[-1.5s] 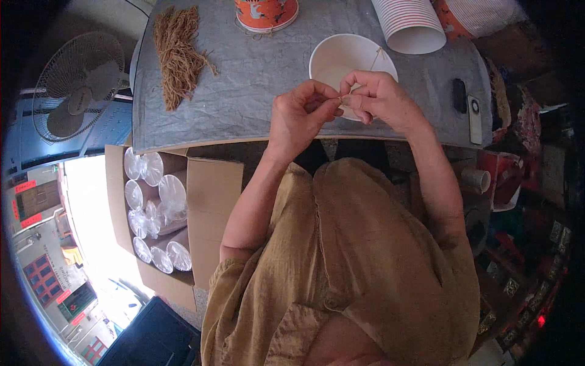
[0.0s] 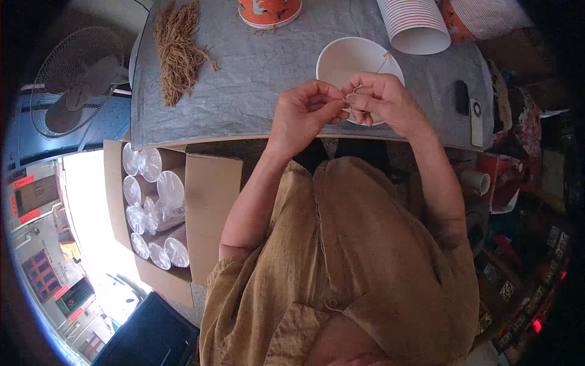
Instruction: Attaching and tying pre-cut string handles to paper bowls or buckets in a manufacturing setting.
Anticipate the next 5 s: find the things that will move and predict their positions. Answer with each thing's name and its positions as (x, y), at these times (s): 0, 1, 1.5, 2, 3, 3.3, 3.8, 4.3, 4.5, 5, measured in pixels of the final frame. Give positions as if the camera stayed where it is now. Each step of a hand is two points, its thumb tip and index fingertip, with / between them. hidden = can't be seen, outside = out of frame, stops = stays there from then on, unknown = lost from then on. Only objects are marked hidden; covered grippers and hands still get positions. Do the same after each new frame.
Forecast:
right hand: (350, 97)/(346, 99) (347, 99)/(346, 100) (349, 97)/(349, 99) (353, 94)/(352, 96) (357, 91)/(354, 92) (354, 96)/(354, 97) (356, 96)/(355, 97) (353, 96)/(354, 98) (359, 88)/(359, 90) (358, 88)/(356, 90)

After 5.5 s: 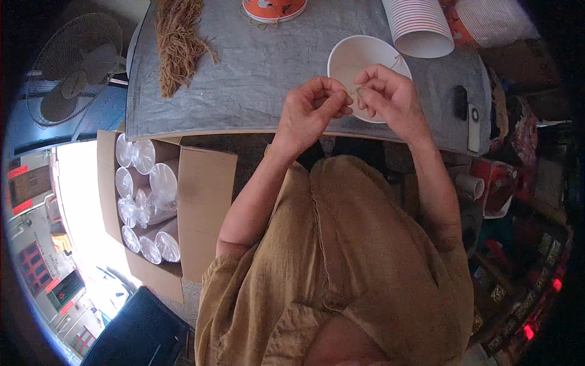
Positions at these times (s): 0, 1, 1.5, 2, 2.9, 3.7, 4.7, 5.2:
left hand: (342, 92)/(344, 93) (346, 96)/(347, 96) (346, 94)/(347, 95) (348, 94)/(349, 93) stops

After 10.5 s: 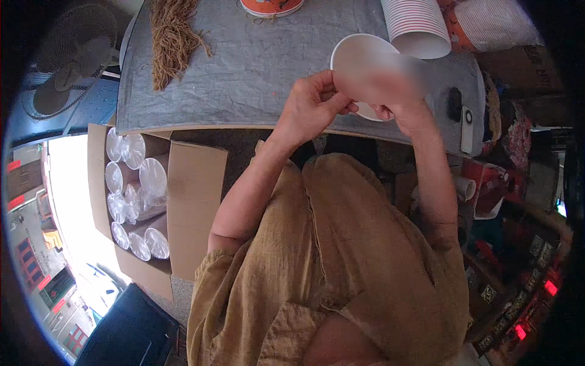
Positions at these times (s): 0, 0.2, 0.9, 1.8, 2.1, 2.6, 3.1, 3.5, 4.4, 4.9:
orange printed paper bucket: (368, 67) (368, 67) (370, 68) (368, 70) (369, 68) (370, 77) (378, 82) (362, 32) outside outside
tan string handle: hidden hidden hidden (369, 78) (365, 78) (370, 89) (360, 98) (291, 18) outside outside
left hand: (353, 91)/(352, 90) (352, 91)/(352, 90) (353, 94)/(354, 91) (355, 95)/(359, 85) (358, 93)/(361, 81) (351, 97)/(348, 90) (358, 108)/(360, 102) (304, 61)/(316, 58) outside outside
right hand: (365, 82)/(360, 91) (368, 84)/(361, 89) (363, 86)/(363, 92) (371, 76)/(368, 83) (372, 72)/(366, 75) (383, 88)/(385, 90) (402, 55)/(401, 55) (443, 59)/(439, 12) unknown

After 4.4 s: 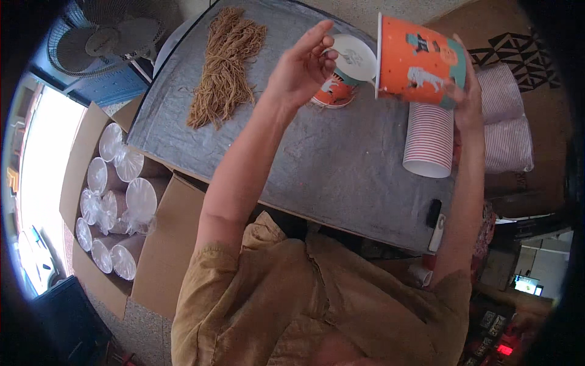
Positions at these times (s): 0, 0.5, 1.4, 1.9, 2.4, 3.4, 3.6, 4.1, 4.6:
orange printed paper bucket: (419, 62) (379, 42) (360, 54) (347, 63) (337, 72) (349, 75) (346, 75) (348, 76) (343, 76)
tan string handle: (352, 59) (327, 61) (319, 84) (306, 81) (302, 88) (316, 93) (312, 88) (312, 78) (308, 81)
left hand: (311, 33)/(327, 23) (308, 38)/(316, 31) (307, 61)/(311, 49) (305, 76)/(292, 60) (315, 96)/(299, 68) (340, 111)/(317, 73) (332, 108)/(313, 79) (327, 108)/(324, 101) (323, 108)/(319, 102)
right hand: (442, 86)/(457, 43) (404, 40)/outside (371, 51)/(376, 8) (359, 61)/(366, 18) (346, 74)/(346, 27) (359, 81)/(360, 28) (347, 72)/(359, 31) (356, 77)/(360, 32) (344, 71)/(359, 33)

